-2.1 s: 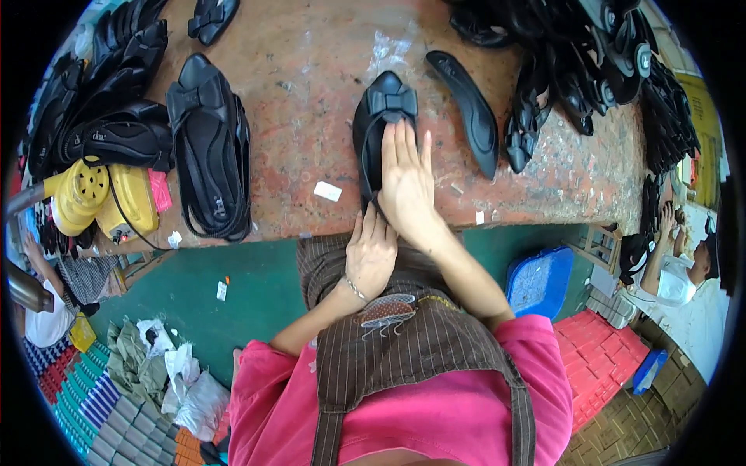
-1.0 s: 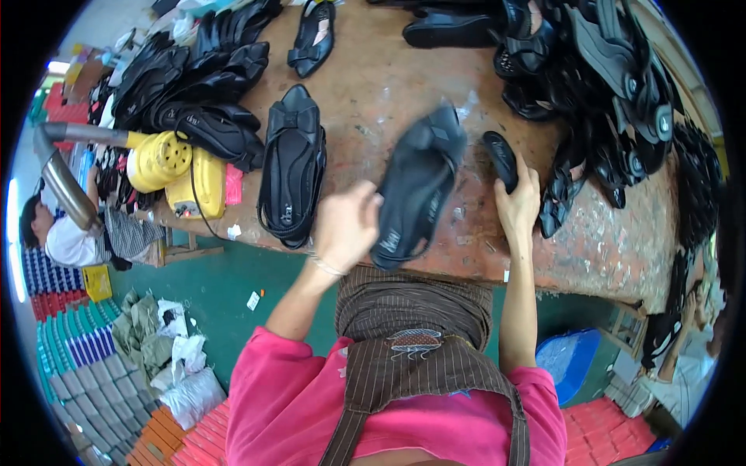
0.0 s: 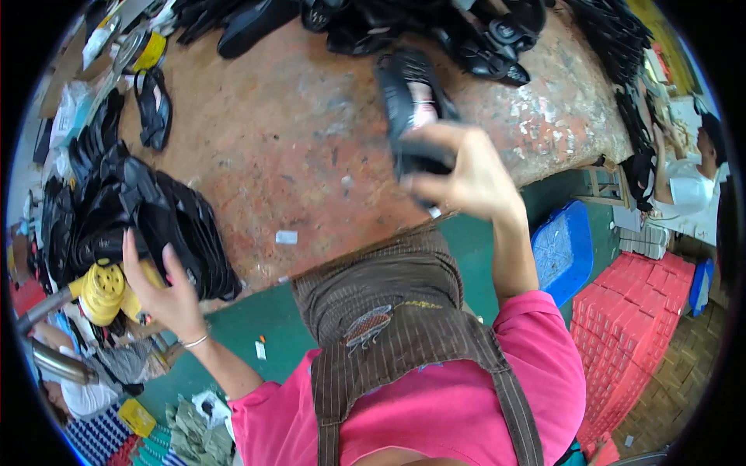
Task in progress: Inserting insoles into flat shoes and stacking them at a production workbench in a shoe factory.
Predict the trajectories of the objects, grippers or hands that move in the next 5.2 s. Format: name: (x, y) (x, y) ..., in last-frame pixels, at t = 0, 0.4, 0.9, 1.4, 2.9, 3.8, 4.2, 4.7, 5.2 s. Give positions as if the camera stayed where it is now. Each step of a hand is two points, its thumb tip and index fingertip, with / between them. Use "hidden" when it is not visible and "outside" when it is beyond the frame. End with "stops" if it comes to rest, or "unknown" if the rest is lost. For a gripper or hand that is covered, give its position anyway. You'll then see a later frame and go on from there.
black slingback flat with bow: (414, 105) (315, 172) (321, 183) (334, 188) (342, 157) (344, 146) (350, 147) (345, 142) (329, 154)
black insole: (424, 158) (375, 185) (379, 188) (359, 195) (350, 183) (347, 188) (349, 181) (366, 174) (337, 164)
left hand: (171, 246)/(141, 226) (286, 238)/(279, 231) (279, 201)/(270, 184) (301, 235)/(280, 215) (383, 255)/(366, 235) (382, 250)/(368, 213) (383, 247)/(371, 216) (384, 242)/(371, 210) (164, 276)/(177, 262)
right hand: (416, 173)/(410, 140) (392, 192)/(369, 164) (366, 206)/(353, 174) (320, 222)/(304, 212) (360, 194)/(356, 189) (351, 160)/(344, 141) (344, 154)/(340, 132) (348, 142)/(342, 134) (341, 156)/(340, 142)

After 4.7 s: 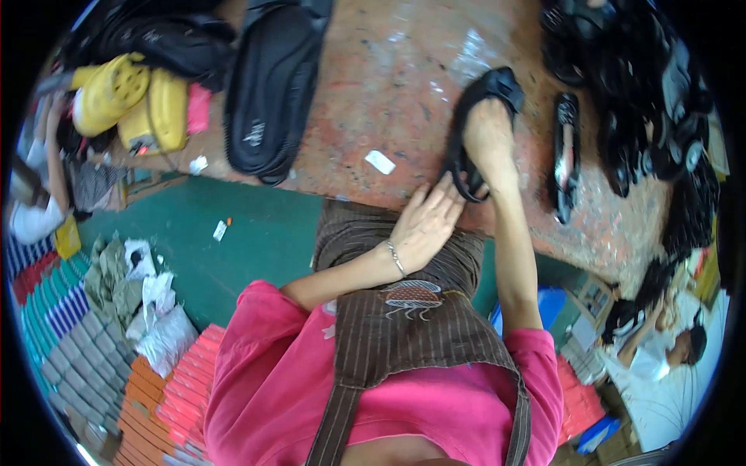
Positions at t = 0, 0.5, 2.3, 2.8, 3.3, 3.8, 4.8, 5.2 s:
black insole: (469, 157) (467, 137) hidden hidden hidden hidden hidden hidden
stack of nested black flats: (274, 93) (274, 93) (300, 101) (255, 299) (193, 213) (139, 203) (114, 228) (147, 214)
left hand: (450, 227)/(461, 194) (200, 121)/(222, 112) (212, 132)/(252, 99) (214, 288)/(229, 250) (156, 260)/(161, 218) (112, 257)/(120, 221) (105, 304)/(101, 268) (151, 263)/(163, 218)
right hand: (477, 122)/(475, 111) (483, 137)/(486, 123) (372, 159)/(345, 135) (206, 225)/(159, 230) (244, 208)/(231, 170) (174, 193)/(167, 171) (131, 198)/(131, 193) (149, 193)/(135, 182)

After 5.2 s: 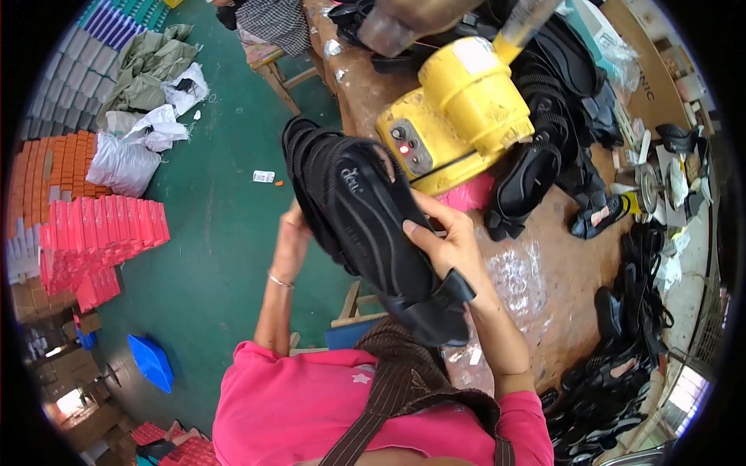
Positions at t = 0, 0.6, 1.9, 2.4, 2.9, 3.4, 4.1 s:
stack of nested black flats: (371, 227) (332, 242) (300, 166) (297, 148) (292, 173) (378, 264) outside
left hand: (283, 221)/(319, 189) (316, 236)/(332, 196) (314, 139)/(360, 121) (299, 123)/(354, 109) (281, 119)/(338, 109) (434, 46)/(481, 60) outside
right hand: (402, 230)/(396, 189) (372, 255)/(361, 206) (508, 284)/(505, 275) (508, 284)/(505, 276) (506, 284)/(504, 275) (501, 283)/(496, 274) (492, 282)/(490, 272)

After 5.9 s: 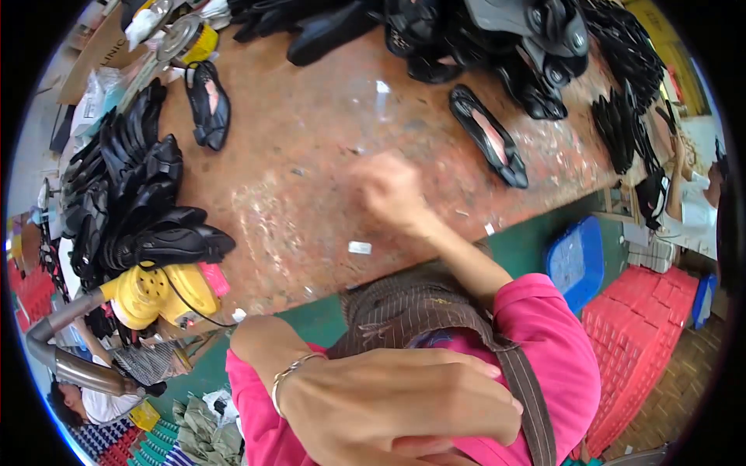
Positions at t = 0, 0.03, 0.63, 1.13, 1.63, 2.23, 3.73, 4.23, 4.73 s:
black slingback flat with bow: (488, 135) (488, 135) (476, 140) (453, 274) (376, 190) (376, 195) (383, 213) stops
black insole: hidden hidden hidden hidden hidden hidden (631, 115) (467, 124) (503, 148)
black insole: hidden hidden hidden hidden hidden hidden (674, 127) (463, 165) (472, 166)
left hand: outside outside/(576, 454) outside/(548, 457) (397, 363)/(411, 367) (398, 236)/(396, 208) (401, 225)/(398, 201) (374, 253)/(378, 241) (345, 257)/(325, 243) (472, 226)/(472, 205)
right hand: (366, 180)/(354, 173) (398, 171)/(387, 161) (483, 110)/(483, 102) (436, 150)/(427, 138) (590, 21)/(587, 13) (569, 20)/(564, 12) (662, 126)/(653, 96) (459, 145)/(463, 120) (496, 152)/(496, 120)

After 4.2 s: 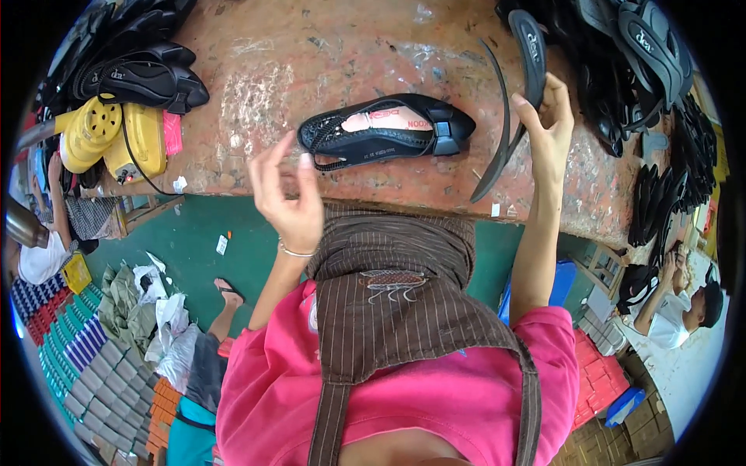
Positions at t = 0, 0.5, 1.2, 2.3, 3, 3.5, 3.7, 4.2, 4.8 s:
black slingback flat with bow: (387, 130) (387, 130) (387, 130) (366, 124) (374, 121) (408, 118) (408, 104) stops
black insole: (528, 82) (560, 125) (594, 191) (388, 133) (396, 128) (411, 115) (407, 132) (416, 124) (401, 119)
black insole: (501, 122) (514, 125) (513, 136) (531, 188) stops
left hand: (317, 157)/(300, 129) (484, 190)/(491, 169) (485, 174)/(483, 168) (321, 128)/(310, 114) (312, 108)/(308, 114) (386, 188)/(373, 197) (411, 213)/(405, 198) (410, 214)/(409, 182) (410, 206)/(410, 185)
right hand: (510, 97)/(525, 77) (554, 122)/(564, 94) (621, 193)/(621, 147) (357, 137)/(344, 118) (353, 151)/(333, 137) (420, 59)/(437, 38) (415, 142)/(418, 143) (409, 143)/(396, 114) (414, 129)/(397, 94)

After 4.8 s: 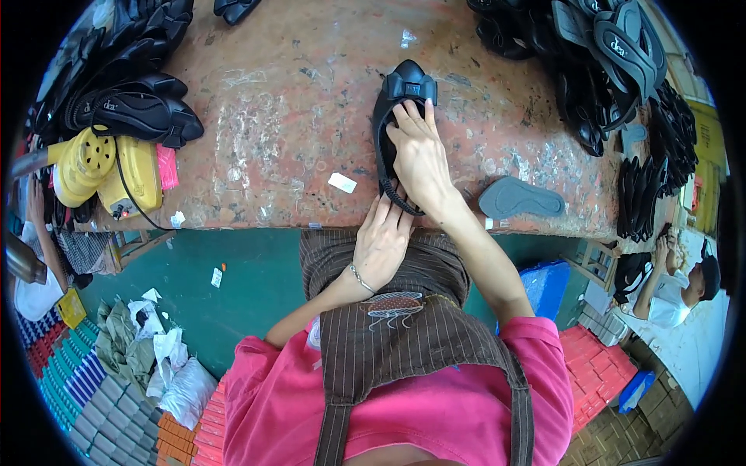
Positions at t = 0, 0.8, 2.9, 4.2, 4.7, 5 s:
black slingback flat with bow: (403, 128) (405, 127) (404, 107) (261, 126) stops
black slingback flat with bow: (235, 9) (235, 9) (235, 9) (390, 27) (417, 155) (405, 146)
black insole: (396, 146) (402, 148) (403, 127) (280, 138) stops
black insole: (521, 199) (521, 199) (521, 199) (512, 214) (467, 187) (424, 164)
left hand: (409, 228)/(407, 208) (408, 228)/(407, 201) (411, 208)/(411, 168) (384, 93)/(405, 26) (352, 150)/(350, 128) (343, 156)/(339, 131)
right hand: (408, 154)/(391, 122) (407, 192)/(394, 153) (396, 119)/(383, 103) (542, 197)/(519, 174) (448, 198)/(447, 170) (384, 169)/(379, 151)

